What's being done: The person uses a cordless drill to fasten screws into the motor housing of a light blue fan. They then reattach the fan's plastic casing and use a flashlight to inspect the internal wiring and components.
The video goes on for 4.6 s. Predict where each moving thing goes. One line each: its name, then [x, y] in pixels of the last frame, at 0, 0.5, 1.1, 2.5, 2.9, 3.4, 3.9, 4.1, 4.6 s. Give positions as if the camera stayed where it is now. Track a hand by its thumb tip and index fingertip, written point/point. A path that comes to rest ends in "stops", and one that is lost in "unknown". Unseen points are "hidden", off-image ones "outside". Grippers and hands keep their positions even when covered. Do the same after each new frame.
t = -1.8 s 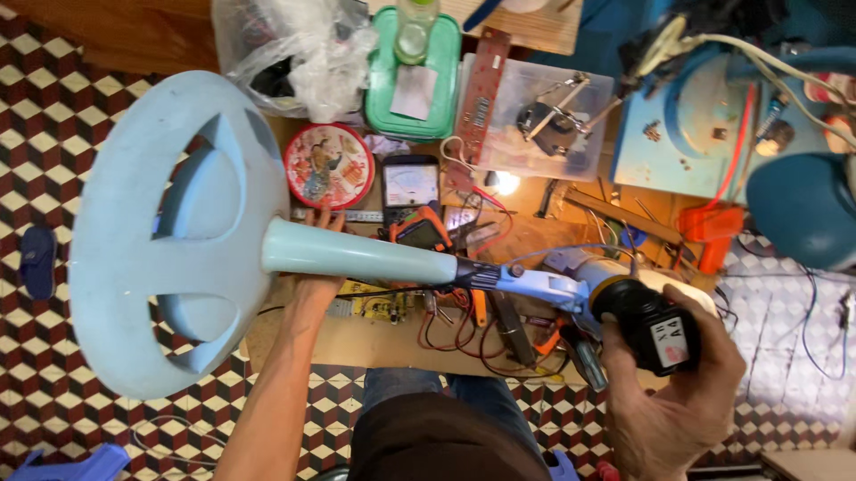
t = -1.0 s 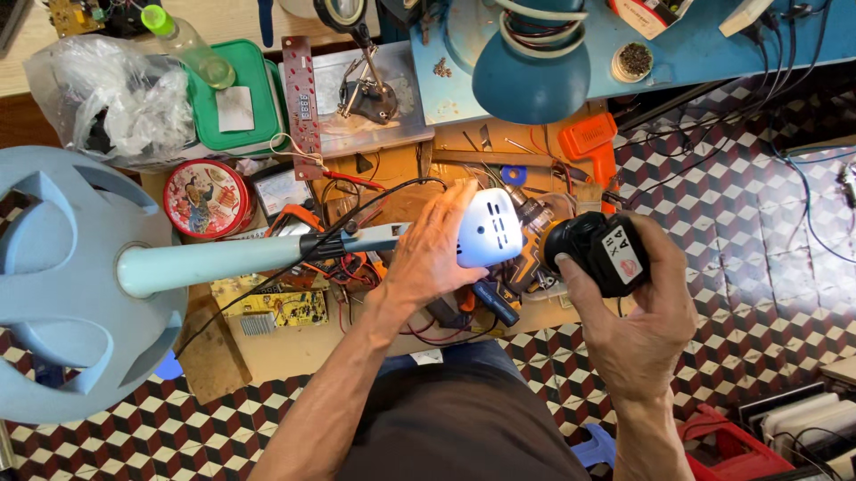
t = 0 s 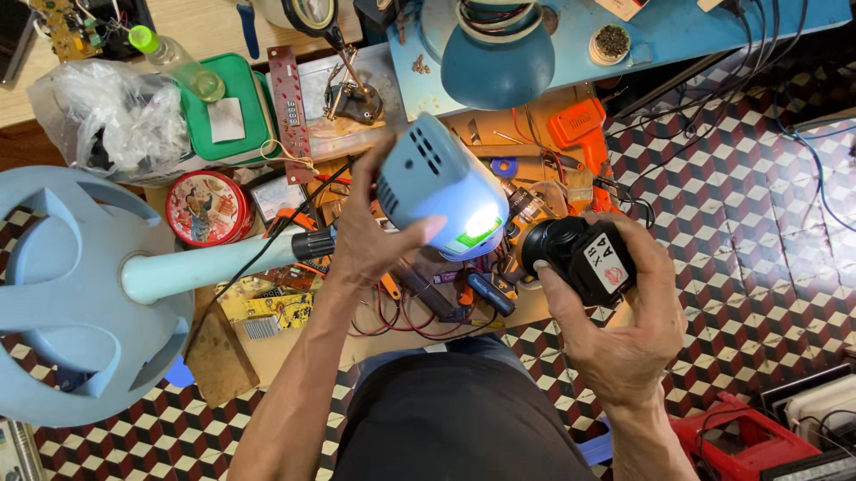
black headlamp flashlight: [578, 258] [549, 269] [528, 271] [484, 312] [521, 308] [531, 336] [548, 339] [543, 346] [527, 337]
light blue fan motor casing: [439, 187] [383, 159] [389, 164] [378, 169] [373, 162] [442, 140] [458, 154] [469, 165] [470, 183]
left hand: [437, 227]/[387, 138] [328, 160]/[348, 133] [333, 166]/[349, 129] [324, 174]/[339, 143] [322, 165]/[328, 136] [428, 157]/[395, 75] [446, 170]/[414, 86] [459, 192]/[432, 101] [463, 218]/[455, 124]
right hand: [551, 274]/[613, 224] [523, 281]/[575, 234] [503, 285]/[550, 239] [473, 334]/[497, 296] [503, 321]/[541, 290] [512, 346]/[551, 306] [524, 346]/[568, 317] [519, 349]/[563, 320] [505, 341]/[545, 310]

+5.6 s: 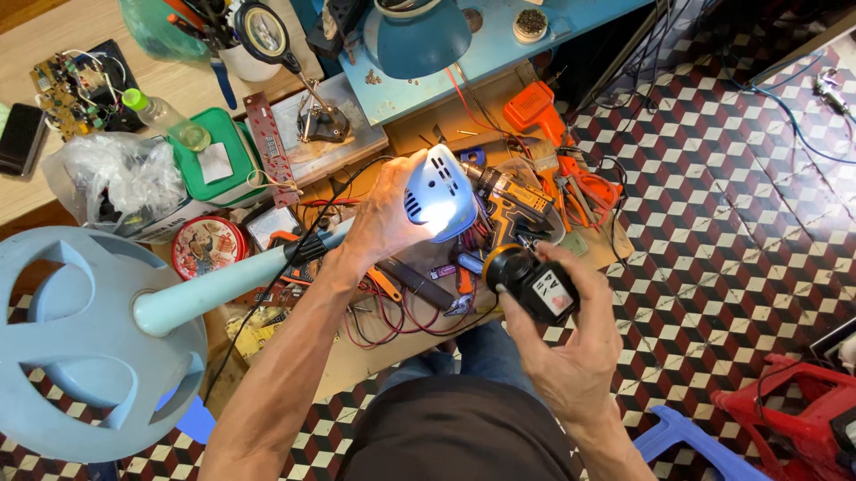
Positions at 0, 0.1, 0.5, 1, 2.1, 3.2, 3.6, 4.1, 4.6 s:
black headlamp flashlight: [532, 285] [531, 243] [505, 139] [582, 153] [556, 147] [500, 151] [498, 158] [491, 161] [468, 225]
light blue fan motor casing: [439, 195] [443, 194] [449, 199] [440, 208] [443, 215] [474, 209] [485, 208] stops
left hand: [443, 225]/[424, 150] [444, 226]/[424, 150] [449, 234]/[422, 155] [448, 237]/[418, 156] [453, 236]/[422, 157] [469, 241]/[417, 164] [470, 240]/[423, 165] [471, 235]/[422, 164] [429, 297]/[419, 276]
right hand: [506, 297]/[554, 253] [502, 261]/[553, 209] [483, 164]/[521, 94] [554, 166]/[599, 123] [535, 163]/[571, 124] [486, 176]/[499, 108] [486, 182]/[497, 114] [478, 187]/[490, 115] [462, 246]/[459, 185]

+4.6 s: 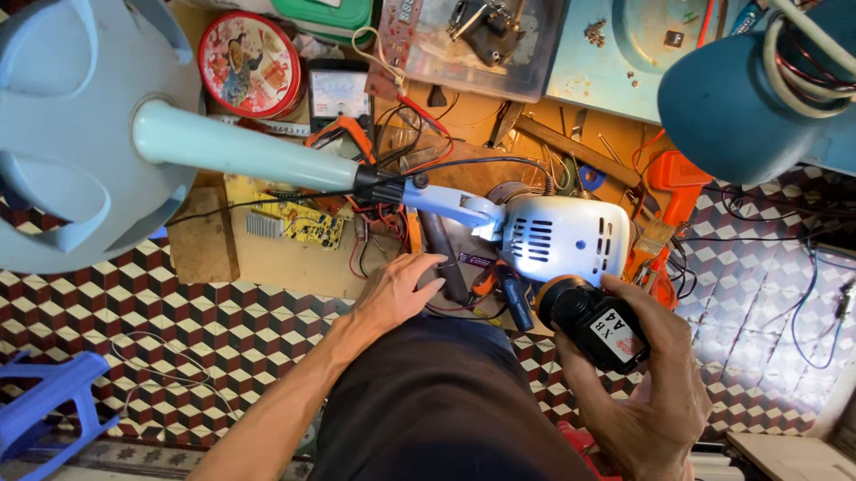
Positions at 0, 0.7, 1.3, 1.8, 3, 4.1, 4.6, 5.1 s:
black headlamp flashlight: [594, 322] [402, 410] [237, 394] [233, 361] [241, 351] [275, 177] [373, 154] [375, 139]
black analog multimeter: [338, 96] [338, 96] [338, 96] [338, 96] [338, 96] [338, 96] [311, 101] [288, 113]
narrow brown circuit board: [271, 201] [271, 201] [271, 201] [271, 201] [241, 236] hidden hidden hidden
left hand: [447, 281]/[448, 254] [433, 302]/[444, 299] [267, 312]/[256, 304] [272, 262]/[233, 204] [239, 228]/[244, 237] [267, 110]/[234, 73] [305, 98]/[314, 63] [289, 125]/[283, 91]
right hand: [563, 325]/[624, 283] [390, 427]/[418, 388] [240, 412]/[232, 375] [229, 380]/[238, 341] [228, 369]/[252, 326] [255, 198]/[298, 148] [351, 167]/[402, 123] [351, 156]/[404, 107]

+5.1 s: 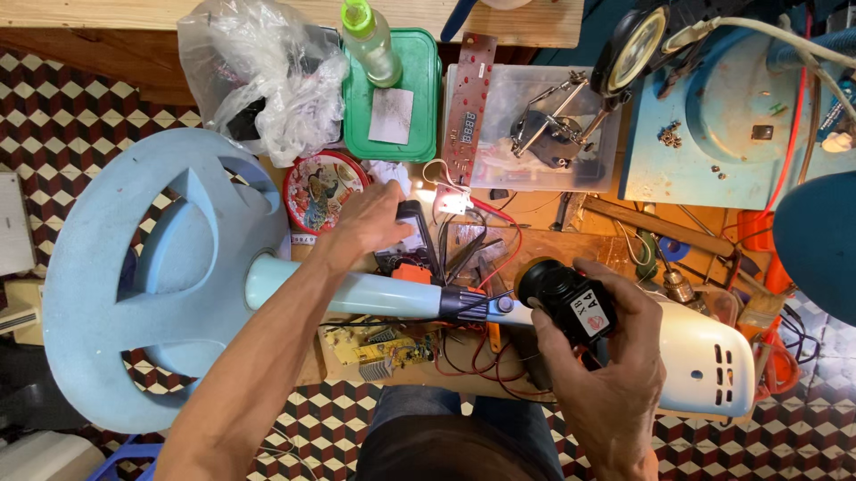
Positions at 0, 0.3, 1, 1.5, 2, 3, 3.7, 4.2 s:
black headlamp flashlight: [567, 299] [558, 295] [554, 297] [553, 308] [585, 325] [703, 383] [689, 391] [684, 366]
black analog multimeter: [417, 230] [399, 249] [399, 261] [402, 231] stops
crumpled white tissue: [389, 175] [389, 175] [389, 175] [401, 182] [419, 210] [538, 187] [527, 154] hidden
left hand: [405, 231]/[397, 198] [379, 264]/[367, 218] [353, 270]/[364, 247] [408, 217]/[412, 198] [415, 211]/[417, 200] [517, 194]/[517, 199] [516, 145]/[522, 147] [474, 183]/[480, 178]
right hand: [539, 314]/[602, 270] [532, 313]/[584, 267] [526, 313]/[572, 268] [522, 323]/[574, 275] [552, 336]/[617, 295] [661, 387]/[754, 373] [650, 394]/[742, 372] [641, 373]/[732, 353]

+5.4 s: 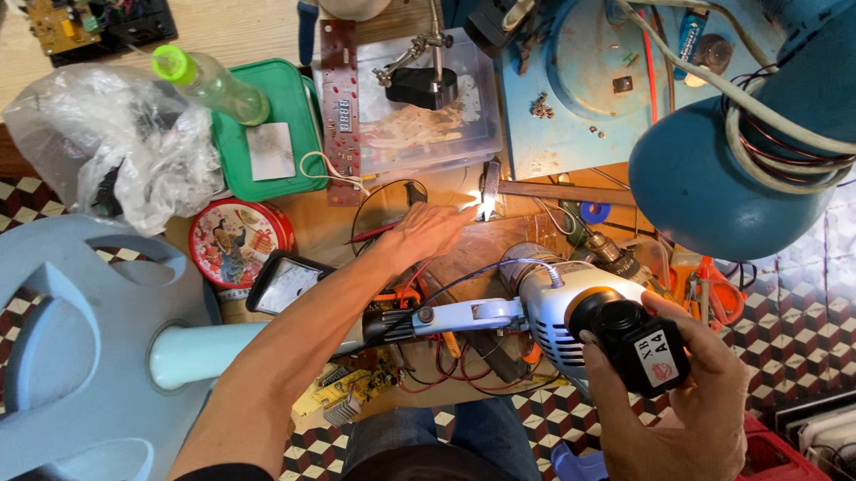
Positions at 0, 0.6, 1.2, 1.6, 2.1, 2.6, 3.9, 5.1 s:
black headlamp flashlight: [629, 342] [694, 357] outside outside [671, 392] [663, 403] [694, 314] [689, 314]
yellow and black cordless drill: [626, 265] [626, 265] [626, 265] [626, 265] [641, 308] [619, 297] [736, 296] [736, 296]
crumpled white tissue: hidden hidden [463, 283] [760, 444] hidden hidden hidden hidden
left hand: [454, 231]/[463, 222] [436, 232]/[434, 234] [473, 285]/[465, 251] [758, 430]/[759, 386] [698, 391]/[658, 361] [687, 399]/[621, 383] [720, 302]/[653, 306] [715, 302]/[648, 301]
right hand: [587, 349]/[668, 307] [653, 362]/[723, 320] [843, 407]/outside [822, 433]/outside [699, 352]/[692, 316] [632, 317]/[635, 277] [609, 178]/[583, 152] [590, 188]/[569, 188]

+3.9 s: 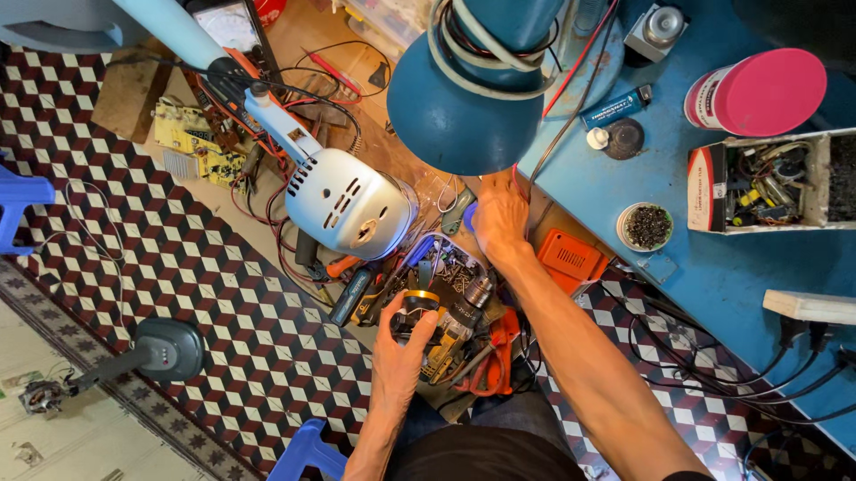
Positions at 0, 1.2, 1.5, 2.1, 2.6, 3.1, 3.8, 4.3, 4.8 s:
black headlamp flashlight: [416, 318] [415, 318] [414, 314] [406, 314] [416, 318] [449, 320] [447, 287] [576, 281] [677, 233]
white cardboard box of parts: [773, 182] [773, 182] [773, 182] [773, 182] [773, 182] [773, 182] [773, 182] [773, 182] outside
left hand: [430, 317]/[406, 296] [430, 318]/[408, 292] [429, 316]/[408, 291] [420, 317]/[402, 291] [434, 325]/[410, 292] [468, 331]/[436, 290] [458, 298]/[442, 262] [617, 296]/[567, 247] [725, 244]/[655, 207]
right hand: [483, 201]/[482, 162] [472, 203]/[460, 190] [468, 208]/[463, 194] [456, 197]/[444, 185] [541, 194]/[537, 193] [593, 145]/[585, 135] [571, 375]/[565, 357] outside outside

